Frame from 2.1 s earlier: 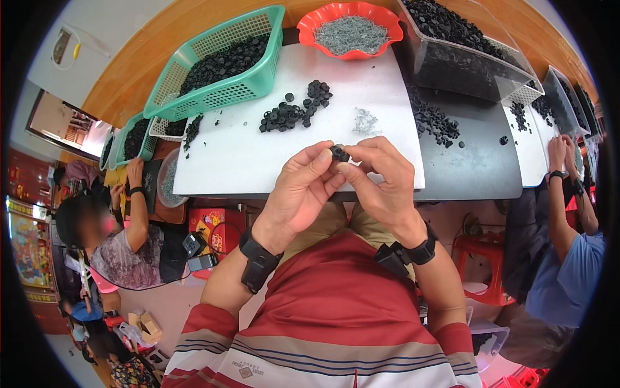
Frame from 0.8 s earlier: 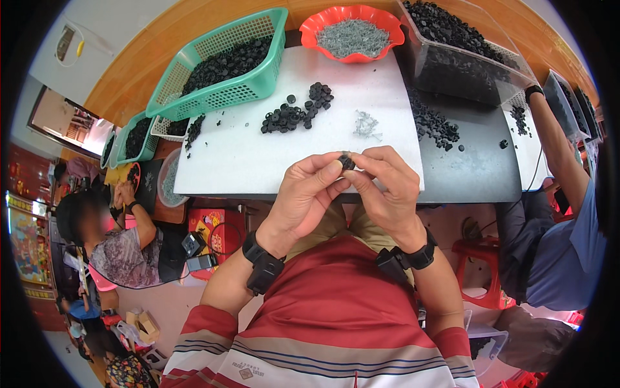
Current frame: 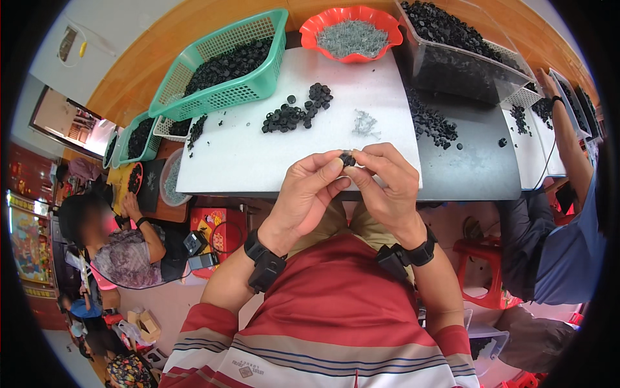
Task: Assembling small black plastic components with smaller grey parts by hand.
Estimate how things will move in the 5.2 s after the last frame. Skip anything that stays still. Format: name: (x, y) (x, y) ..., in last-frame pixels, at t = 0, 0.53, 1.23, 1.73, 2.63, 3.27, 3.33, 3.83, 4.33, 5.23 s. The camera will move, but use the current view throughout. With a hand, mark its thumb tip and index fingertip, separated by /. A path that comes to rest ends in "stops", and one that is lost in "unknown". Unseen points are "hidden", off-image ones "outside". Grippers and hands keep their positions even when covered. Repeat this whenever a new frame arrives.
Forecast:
left hand: (333, 163)/(341, 154) (335, 164)/(342, 156) (339, 164)/(347, 157) (342, 165)/(348, 160) (342, 164)/(349, 160) (344, 167)/(352, 163) (344, 167)/(352, 163) (344, 169)/(352, 162) (341, 167)/(349, 161) (340, 169)/(346, 161)
right hand: (351, 169)/(354, 154) (351, 173)/(354, 156) (355, 173)/(359, 160) (356, 173)/(360, 161) (358, 173)/(363, 162) (358, 177)/(363, 168) (359, 177)/(364, 168) (359, 176)/(363, 162) stops

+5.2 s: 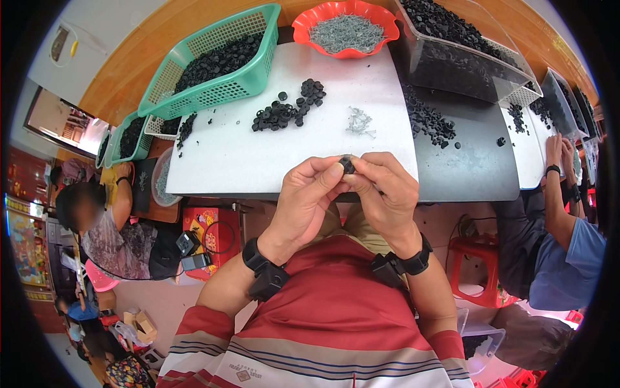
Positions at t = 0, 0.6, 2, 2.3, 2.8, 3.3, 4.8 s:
round black plastic component: (347, 166) (348, 169) (354, 174) (355, 178) (359, 193) (353, 195) (342, 211)
left hand: (332, 168)/(340, 160) (336, 171)/(343, 165) (345, 175)/(349, 170) (344, 178)/(348, 172) (348, 192)/(346, 179) (342, 190)/(341, 179) (330, 205)/(330, 195)
right hand: (349, 175)/(354, 159) (350, 177)/(356, 162) (353, 182)/(365, 173) (353, 189)/(355, 166) (356, 201)/(352, 184) (350, 205)/(349, 180) (334, 222)/(336, 202)

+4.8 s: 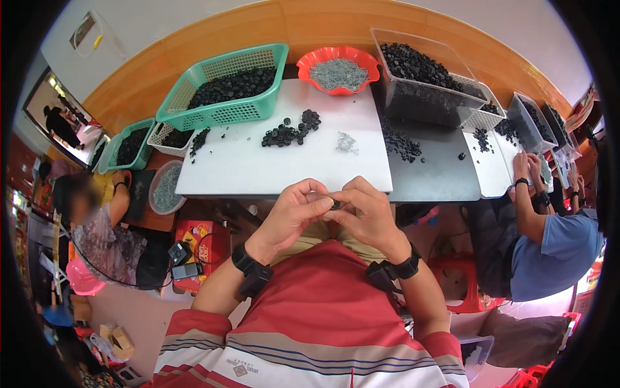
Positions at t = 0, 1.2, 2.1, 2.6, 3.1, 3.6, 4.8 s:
round black plastic component: (335, 205) (314, 176) hidden hidden hidden hidden hidden
left hand: (326, 199)/(325, 193) (312, 179)/(315, 175) (299, 149)/(299, 137) (301, 149)/(302, 142) (281, 138)/(281, 130) (287, 125)/(285, 118) (303, 166)/(304, 161)
right hand: (328, 214)/(331, 197) (350, 210)/(348, 198) (369, 201)/(367, 191) (368, 202)/(366, 194) (369, 203)/(367, 193) (369, 207)/(367, 197) (376, 166)/(372, 158)

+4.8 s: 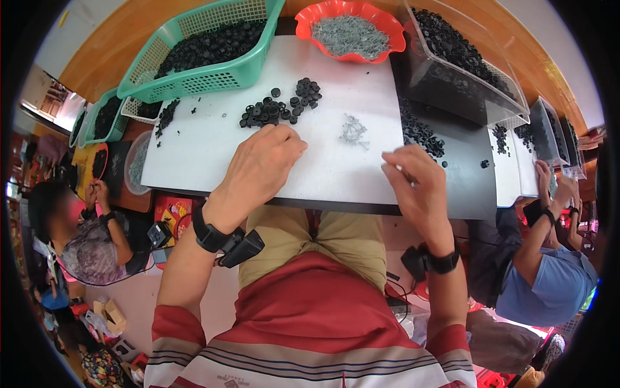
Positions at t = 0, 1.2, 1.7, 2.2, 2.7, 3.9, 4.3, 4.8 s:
small black plastic insert: hidden hidden hidden hidden (332, 179) (340, 186) (343, 187) (348, 187)
small grey pin: hidden hidden (337, 169) (334, 172) (341, 172) (344, 191) hidden hidden
left hand: (294, 155)/(296, 149) (315, 163)/(320, 154) (324, 171)/(333, 164) (326, 173)/(333, 171) (320, 171)/(335, 167) (326, 184)/(337, 176) (331, 188)/(339, 180) (338, 191)/(343, 179)
right hand: (390, 168)/(387, 158) (374, 152)/(381, 144) (347, 173)/(354, 162) (343, 181)/(341, 171) (343, 177)/(343, 169) (345, 197)/(348, 188) (345, 195)/(345, 189) (350, 202)/(351, 180)

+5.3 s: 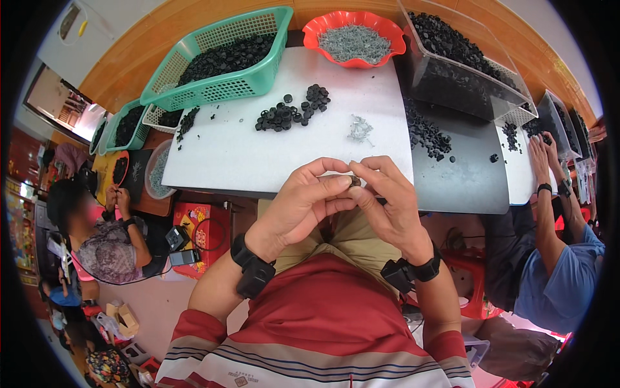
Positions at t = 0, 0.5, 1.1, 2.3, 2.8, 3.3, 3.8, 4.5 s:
small black plastic insert: (355, 181) (351, 176) (351, 175) (351, 183) (364, 178) (371, 177) stops
left hand: (342, 177)/(349, 168) (335, 174)/(349, 166) (335, 173)/(346, 166) (336, 178)/(342, 175) (339, 177)/(338, 168) (292, 125)/(292, 115) (295, 140)/(292, 135) (296, 155)/(301, 148)
right hand: (354, 190)/(353, 164) (349, 187)/(353, 171) (350, 183)/(354, 169) (350, 189)/(355, 176) (360, 184)/(368, 173) (367, 182)/(371, 175) (369, 184)/(372, 175) (367, 188)/(373, 177)

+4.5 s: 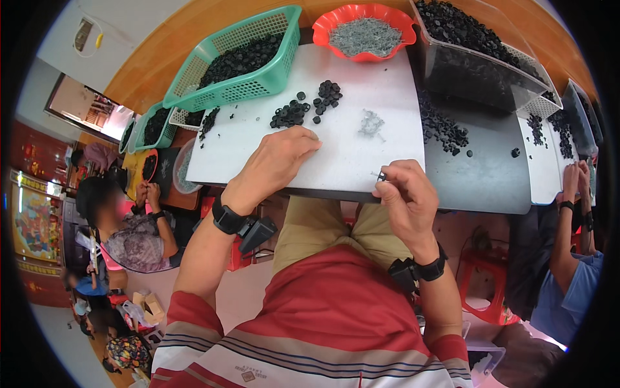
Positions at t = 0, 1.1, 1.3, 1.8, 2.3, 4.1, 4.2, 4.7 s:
small black plastic insert: (383, 177) (382, 177) (382, 178) (383, 177) (383, 179) (342, 177) stops
round black plastic cap: hidden (313, 151) (315, 151) (319, 150) (329, 164) (335, 176) (337, 177) (341, 179)
left hand: (309, 151)/(314, 144) (309, 156)/(315, 148) (309, 154)/(316, 146) (313, 160)/(318, 150) (326, 173)/(328, 159) (322, 174)/(337, 164) (323, 175)/(338, 166) (328, 179)/(339, 171)
right hand: (378, 184)/(383, 173) (376, 184)/(384, 173) (377, 185)/(384, 174) (380, 183)/(384, 173) (378, 185)/(384, 173) (342, 185)/(344, 169) stops

